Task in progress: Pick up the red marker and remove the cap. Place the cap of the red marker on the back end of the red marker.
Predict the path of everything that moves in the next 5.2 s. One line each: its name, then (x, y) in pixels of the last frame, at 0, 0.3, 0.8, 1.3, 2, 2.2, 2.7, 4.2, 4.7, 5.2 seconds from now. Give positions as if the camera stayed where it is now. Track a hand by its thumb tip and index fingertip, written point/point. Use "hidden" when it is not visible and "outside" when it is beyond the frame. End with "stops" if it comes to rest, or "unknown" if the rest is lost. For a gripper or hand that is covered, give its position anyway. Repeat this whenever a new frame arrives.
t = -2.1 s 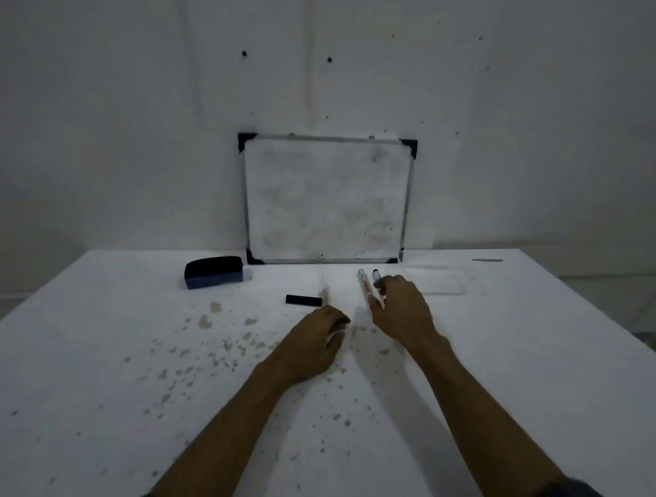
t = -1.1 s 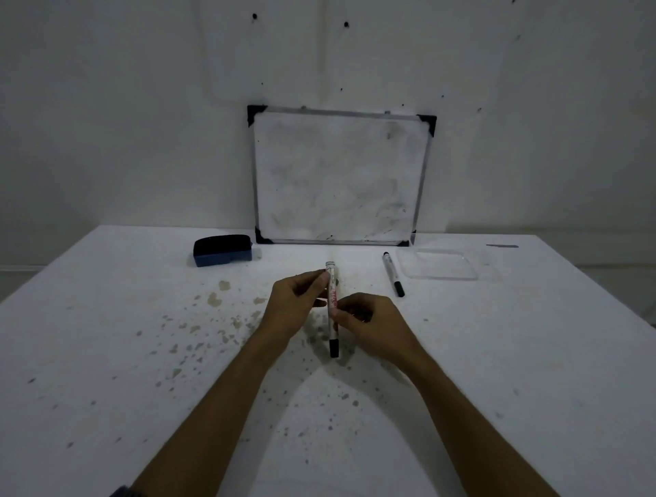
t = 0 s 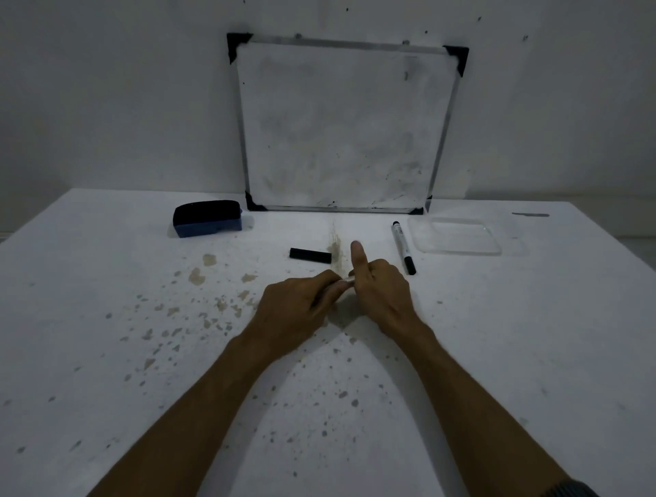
white marker with red label: (340, 285) (336, 295) (333, 293) (329, 289) (311, 260) (305, 255) (311, 277) (320, 257) (282, 247) (308, 256)
small white marker end plug: hidden hidden hidden hidden (365, 257) (355, 267) hidden hidden hidden (358, 271)
black ink cartridge stick: hidden hidden hidden hidden hidden hidden hidden (370, 277) (337, 261) (354, 260)
left hand: (343, 282)/(343, 282) (335, 276)/(337, 310) (347, 285)/(353, 283) (344, 288)/(342, 269) (310, 253)/(325, 263) (304, 256)/(313, 251) (328, 273)/(330, 255) (331, 253)/(339, 258) (281, 232)/(301, 253) (309, 259)/(314, 264)
right hand: (353, 245)/(361, 291) (348, 256)/(341, 286) (358, 253)/(358, 294) (355, 249)/(362, 294) (372, 247)/(367, 270) (352, 263)/(359, 262) (345, 253)/(342, 262) (371, 246)/(343, 252) (342, 267)/(331, 256) (367, 262)/(362, 256)

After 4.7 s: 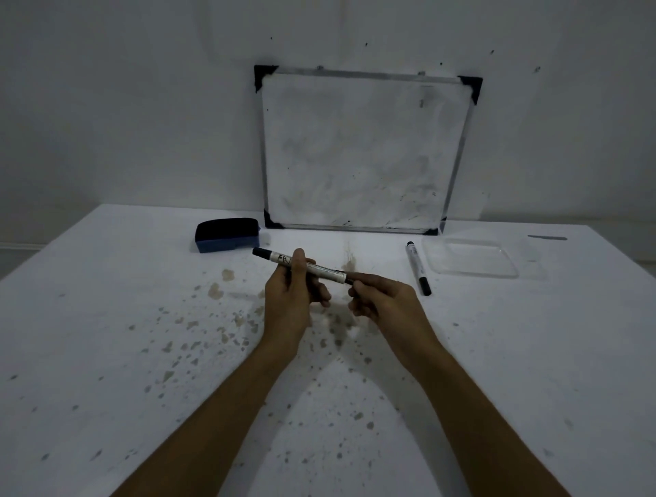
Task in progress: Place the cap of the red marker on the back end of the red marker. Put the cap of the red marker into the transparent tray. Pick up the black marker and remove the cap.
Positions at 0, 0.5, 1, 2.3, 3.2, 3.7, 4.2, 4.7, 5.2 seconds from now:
white marker with red label: (300, 265) (325, 274) (327, 306) (322, 306) (320, 308) (319, 286) (278, 287) (289, 285) (281, 270)
black ink cartridge stick: (353, 280) (370, 280) (377, 281) (466, 248) (464, 253) stops
black ink cartridge stick: (328, 271) (328, 271) (328, 271) (328, 271) (328, 271) (328, 271) (328, 271) (325, 271) (331, 251)
left hand: (299, 251)/(318, 271) (326, 278)/(330, 282) (330, 311)/(330, 291) (481, 329)/(471, 309) (313, 306)/(306, 275) (289, 270)/(288, 260) (280, 258)/(295, 261) (292, 267)/(300, 261) (283, 265)/(284, 250)
right hand: (357, 286)/(347, 275) (382, 282)/(377, 276) (386, 280)/(382, 277) (477, 253)/(472, 249) (352, 315)/(349, 300) (324, 295)/(326, 294) (334, 273)/(336, 265) (340, 276)/(342, 273) (350, 260)/(347, 260)

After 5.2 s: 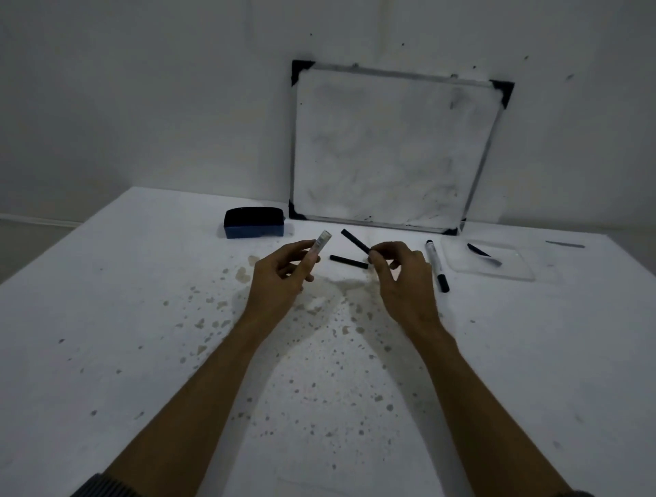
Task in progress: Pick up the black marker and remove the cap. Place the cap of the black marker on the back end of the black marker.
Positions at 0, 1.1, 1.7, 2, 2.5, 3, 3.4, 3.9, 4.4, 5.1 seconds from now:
white marker with red label: (310, 258) (349, 283) (345, 290) (352, 283) (353, 289) (355, 286) (350, 286) (327, 276) (326, 291) (285, 253)
small white marker end plug: hidden hidden (386, 282) (382, 262) (384, 270) (375, 267) (371, 268) (336, 231) (325, 240) (292, 230)
black ink cartridge stick: (358, 243) (371, 259) hidden hidden hidden hidden hidden hidden hidden hidden
left hand: (312, 253)/(312, 239) (348, 283)/(351, 270) (349, 284)/(349, 272) (345, 281)/(350, 272) (354, 288)/(353, 273) (346, 281)/(354, 276) (341, 281)/(349, 284) (324, 257)/(336, 255) (326, 269)/(327, 266) (291, 255)/(279, 264)
right hand: (375, 252)/(372, 252) (382, 258)/(373, 253) (390, 281)/(390, 277) (388, 268)/(385, 259) (391, 266)/(380, 266) (384, 267)/(375, 261) (376, 267)/(367, 260) (361, 267)/(360, 256) (330, 284)/(331, 281) (351, 293)/(373, 277)

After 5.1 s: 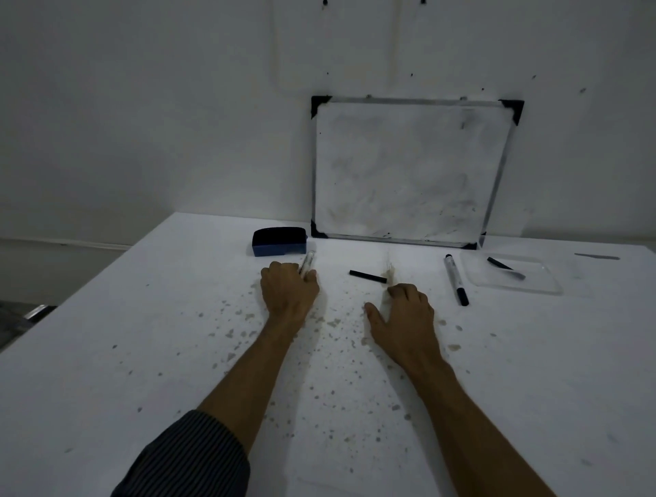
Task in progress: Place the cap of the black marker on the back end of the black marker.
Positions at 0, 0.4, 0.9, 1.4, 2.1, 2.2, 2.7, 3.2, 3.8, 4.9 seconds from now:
white marker with black cap: (456, 280) (456, 280) (456, 282) (387, 271) (410, 288) (407, 290) (408, 286) (419, 284) (442, 284) (370, 288)
small black marker end plug: (449, 256) (449, 256) (444, 258) (353, 252) hidden hidden hidden (364, 287) (350, 284) hidden
left hand: (312, 270)/(301, 279) (389, 300)/(381, 286) (402, 325)/(398, 302) (341, 250)/(332, 237) (378, 291)/(377, 301) (375, 290)/(371, 305) (373, 286)/(375, 307) (355, 272)/(362, 301) (350, 285)/(342, 279) (347, 281)/(379, 281)
right hand: (369, 306)/(391, 291) (416, 294)/(421, 285) (462, 292)/(465, 293) (416, 281)/(408, 278) (393, 275)/(386, 295) (390, 277)/(385, 296) (393, 274)/(386, 293) (407, 272)/(396, 286) (432, 271)/(424, 283) (346, 294)/(350, 303)

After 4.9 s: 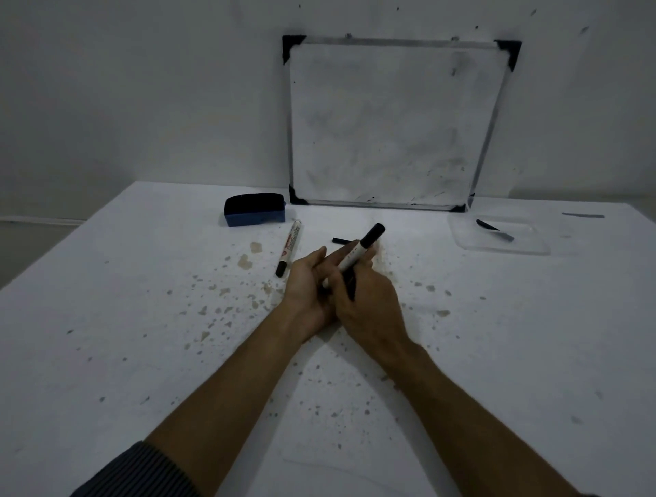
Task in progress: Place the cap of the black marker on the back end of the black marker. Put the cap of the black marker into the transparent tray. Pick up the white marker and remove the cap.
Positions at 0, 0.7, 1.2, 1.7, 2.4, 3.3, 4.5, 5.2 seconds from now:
white marker with black cap: (355, 254) (371, 247) (411, 247) (407, 253) hidden hidden (405, 269) (327, 244)
black ink cartridge stick: hidden hidden (369, 265) (363, 262) (470, 235) (503, 229) (489, 226) (489, 226)
left hand: (330, 249)/(365, 248) (344, 249)/(370, 252) (368, 263)/(383, 262) (360, 263)/(364, 258) (457, 236)/(461, 236) (491, 215)/(493, 219) (407, 277)/(407, 251) (330, 239)/(322, 236)
right hand: (329, 262)/(334, 272) (344, 253)/(354, 248) (390, 237)/(386, 249) (409, 260)/(418, 256) (502, 273)/(498, 275) (548, 269)/(564, 256) (426, 270)/(420, 267) (364, 248)/(367, 244)

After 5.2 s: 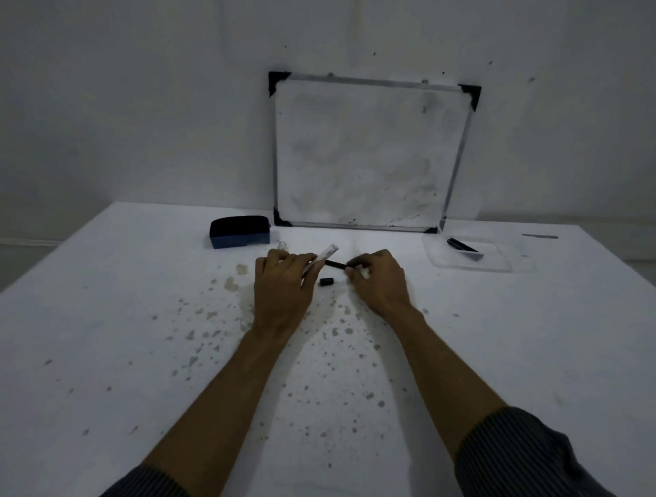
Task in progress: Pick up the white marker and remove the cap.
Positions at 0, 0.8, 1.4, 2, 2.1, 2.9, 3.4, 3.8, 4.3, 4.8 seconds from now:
white marker with black cap: (313, 266) (341, 286) (344, 291) (316, 273) (306, 268) (332, 291) (341, 291) (336, 285) (324, 273) (266, 260)
small black marker end plug: (327, 282) (327, 282) (327, 282) (327, 282) (327, 282) (379, 268) (369, 276) (361, 268) (351, 246) (274, 241)
black ink cartridge stick: (339, 265) (384, 265) (382, 268) hidden hidden hidden hidden hidden hidden hidden
left hand: (315, 262)/(307, 259) (347, 285)/(349, 277) (348, 288)/(353, 280) (316, 264)/(326, 263) (305, 258)/(314, 256) (340, 281)/(345, 283) (346, 290)/(348, 279) (335, 281)/(342, 288) (323, 267)/(334, 263) (269, 257)/(258, 255)
right hand: (347, 270)/(349, 265) (397, 259)/(392, 261) (398, 257)/(399, 252) (349, 276)/(345, 254) (332, 286)/(330, 258) (386, 263)/(377, 260) (373, 270)/(367, 267) (366, 266)/(358, 260) (364, 259)/(358, 246) (346, 275)/(331, 286)

